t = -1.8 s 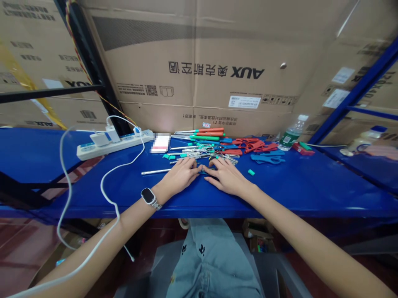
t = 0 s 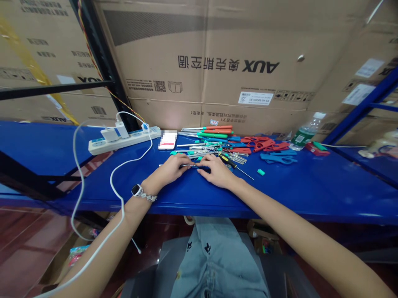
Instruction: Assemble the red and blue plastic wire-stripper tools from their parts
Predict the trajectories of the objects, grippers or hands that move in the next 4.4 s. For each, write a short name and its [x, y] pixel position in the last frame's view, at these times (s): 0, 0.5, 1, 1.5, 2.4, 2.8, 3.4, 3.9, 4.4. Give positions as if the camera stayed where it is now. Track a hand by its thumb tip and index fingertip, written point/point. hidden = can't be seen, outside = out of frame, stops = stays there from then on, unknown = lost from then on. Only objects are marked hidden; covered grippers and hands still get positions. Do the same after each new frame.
blue plastic tool body with metal rod: [196, 166] [195, 167] [194, 167] [195, 168] [198, 167] [210, 166] [218, 167] stops
left hand: [191, 165]/[196, 166] [190, 166]/[195, 167] [189, 166]/[191, 169] [191, 166]/[192, 170] [190, 163]/[195, 160] [211, 147]/[215, 149] [221, 173]/[221, 165] [217, 171]/[217, 166] [217, 170]/[216, 166]
right hand: [197, 170]/[194, 167] [198, 171]/[194, 168] [197, 171]/[194, 170] [198, 171]/[195, 167] [205, 161]/[200, 159] [226, 152]/[221, 153] [226, 171]/[220, 166] [226, 172]/[221, 168] [225, 172]/[221, 170]

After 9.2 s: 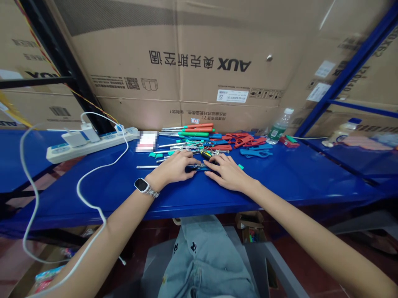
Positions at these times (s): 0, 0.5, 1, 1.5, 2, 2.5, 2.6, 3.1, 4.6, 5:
left hand: [195, 171]/[202, 163] [195, 172]/[200, 168] [196, 171]/[200, 169] [196, 171]/[200, 162] [186, 151]/[192, 153] [180, 146]/[185, 146] [183, 148]/[187, 149] [190, 152]/[194, 153] [188, 158]/[189, 156] [185, 161]/[190, 160]
right hand: [205, 173]/[201, 163] [207, 174]/[202, 163] [212, 170]/[209, 167] [211, 167]/[209, 164] [220, 153]/[216, 154] [205, 149]/[201, 151] [208, 147]/[204, 148] [208, 151]/[207, 152] [189, 161]/[189, 162] [190, 161]/[190, 165]

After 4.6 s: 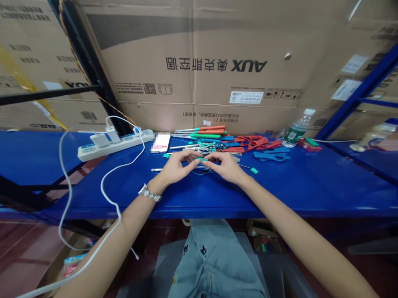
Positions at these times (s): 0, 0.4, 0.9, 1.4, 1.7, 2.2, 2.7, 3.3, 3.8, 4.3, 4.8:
small green plastic trigger piece: [202, 160] [200, 163] [198, 168] [200, 169] [201, 170] [202, 169] stops
left hand: [202, 160]/[202, 157] [198, 163]/[203, 162] [194, 167]/[197, 167] [196, 168]/[199, 169] [198, 168]/[199, 168] [197, 168]/[199, 168] [197, 169]/[198, 169] stops
right hand: [202, 162]/[202, 164] [203, 162]/[203, 167] [206, 168]/[206, 168] [206, 168]/[206, 169] [206, 168]/[206, 169] [200, 171]/[200, 169] [203, 168]/[199, 166] stops

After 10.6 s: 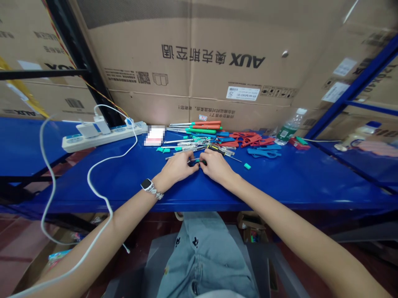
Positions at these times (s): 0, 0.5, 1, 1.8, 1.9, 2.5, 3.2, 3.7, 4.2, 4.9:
blue plastic tool body with metal rod: [196, 162] [196, 162] [196, 162] [196, 162] [196, 162] [201, 165] [203, 165] [206, 166] [205, 165] [202, 165]
small green plastic trigger piece: [197, 161] [197, 160] [198, 160] [198, 161] [198, 161] [202, 164] [203, 164] [206, 164] [203, 164] [202, 163]
left hand: [197, 165]/[194, 163] [196, 166]/[194, 162] [196, 165]/[194, 162] [196, 164]/[193, 162] [196, 164]/[193, 162] [194, 165]/[193, 163] [202, 170]/[202, 162] [201, 169]/[204, 166] [200, 168]/[205, 160] [196, 168]/[198, 163]
right hand: [202, 162]/[201, 164] [202, 162]/[200, 164] [202, 161]/[200, 163] [202, 163]/[202, 165] [202, 163]/[201, 165] [211, 163]/[206, 160] [214, 162]/[208, 160] [215, 161]/[212, 162] [215, 169]/[209, 166] [210, 166]/[211, 168]

